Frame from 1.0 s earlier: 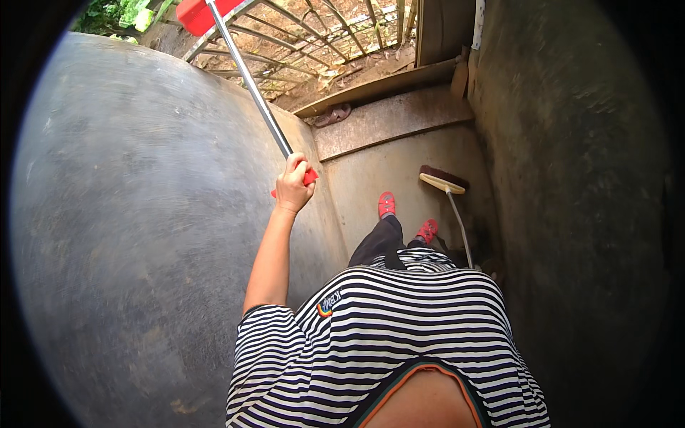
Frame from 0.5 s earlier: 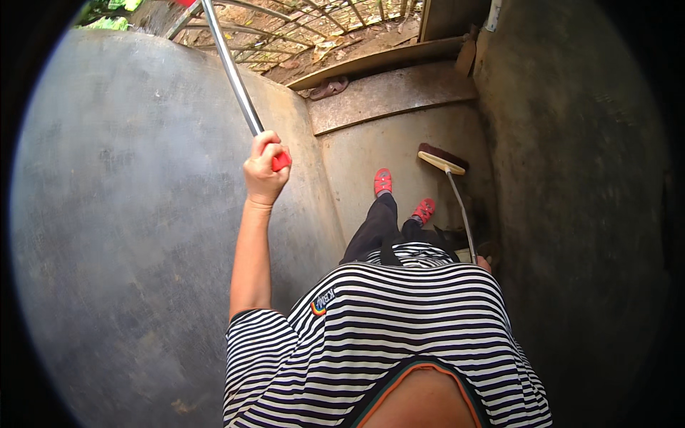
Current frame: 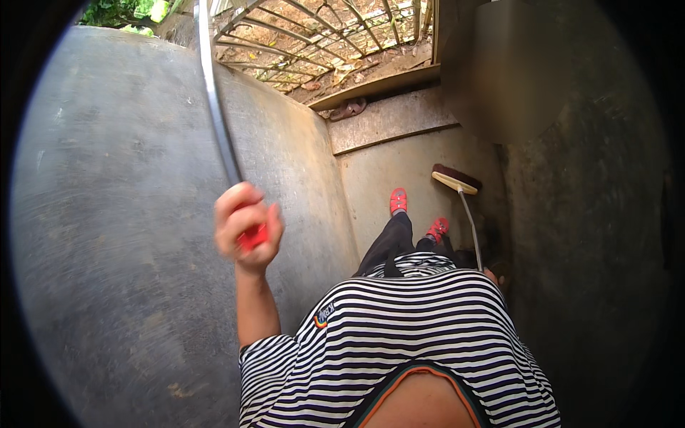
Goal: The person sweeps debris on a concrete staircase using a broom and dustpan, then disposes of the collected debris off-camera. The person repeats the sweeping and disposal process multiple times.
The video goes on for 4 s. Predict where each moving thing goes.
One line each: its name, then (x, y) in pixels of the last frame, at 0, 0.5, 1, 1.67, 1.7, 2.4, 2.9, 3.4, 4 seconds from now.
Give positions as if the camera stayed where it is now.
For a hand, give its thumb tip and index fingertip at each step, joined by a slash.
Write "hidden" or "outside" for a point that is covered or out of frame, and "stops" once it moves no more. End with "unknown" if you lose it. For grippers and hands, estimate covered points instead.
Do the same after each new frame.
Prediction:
red long-handled dustpan: (205, 43) (218, 12) (366, 165) (337, 172) (335, 173) (304, 161) (316, 122) (314, 139) (307, 184)
cream broom with dark bristles: (457, 182) (458, 188) (447, 184) (390, 145) (385, 149) (347, 102) (328, 129) (319, 112) (297, 128)
left hand: (268, 208)/(257, 219) outside (259, 260)/(255, 262) (295, 206)/(298, 209) (293, 205)/(297, 208) (267, 201)/(273, 205) (280, 172)/(285, 174) (301, 199)/(307, 198) (300, 224)/(306, 224)
right hand: (475, 280)/(480, 275) (477, 285)/(482, 281) (474, 277)/(481, 270) (427, 216)/(433, 211) (425, 216)/(431, 212) (401, 154)/(409, 150) (416, 114)/(415, 114) (398, 95)/(397, 93) (340, 99)/(342, 93)

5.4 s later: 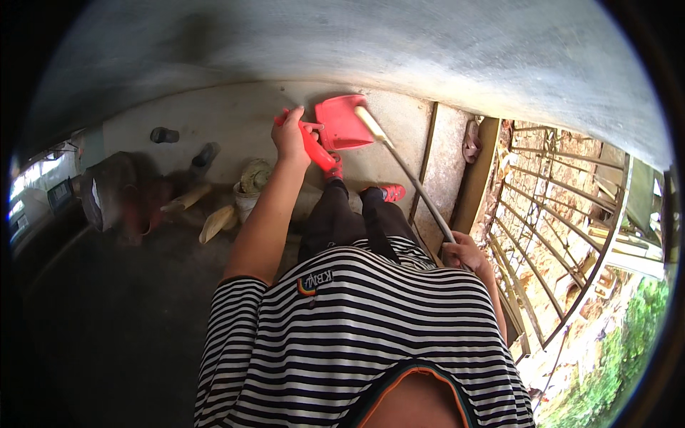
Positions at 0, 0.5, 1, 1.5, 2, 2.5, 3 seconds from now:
red long-handled dustpan: (340, 123) (255, 121) (213, 151) (197, 150) (173, 176) (204, 175) (202, 222)
cream broom with dark bristles: (374, 125) (308, 118) (369, 135) (235, 139) (349, 141) (234, 154) (318, 165)
left hand: (302, 107)/(298, 114) (226, 118)/(225, 125) (178, 171)/(181, 176) (163, 162)/(166, 166) (158, 178)/(162, 184) (179, 177)/(190, 176) (183, 261)/(178, 258)
right hand: (446, 244)/(449, 244) (369, 205)/(372, 204) (415, 233)/(417, 234) (341, 204)/(344, 205) (351, 220)/(352, 221) (353, 224)/(354, 226) (396, 249)/(398, 248)

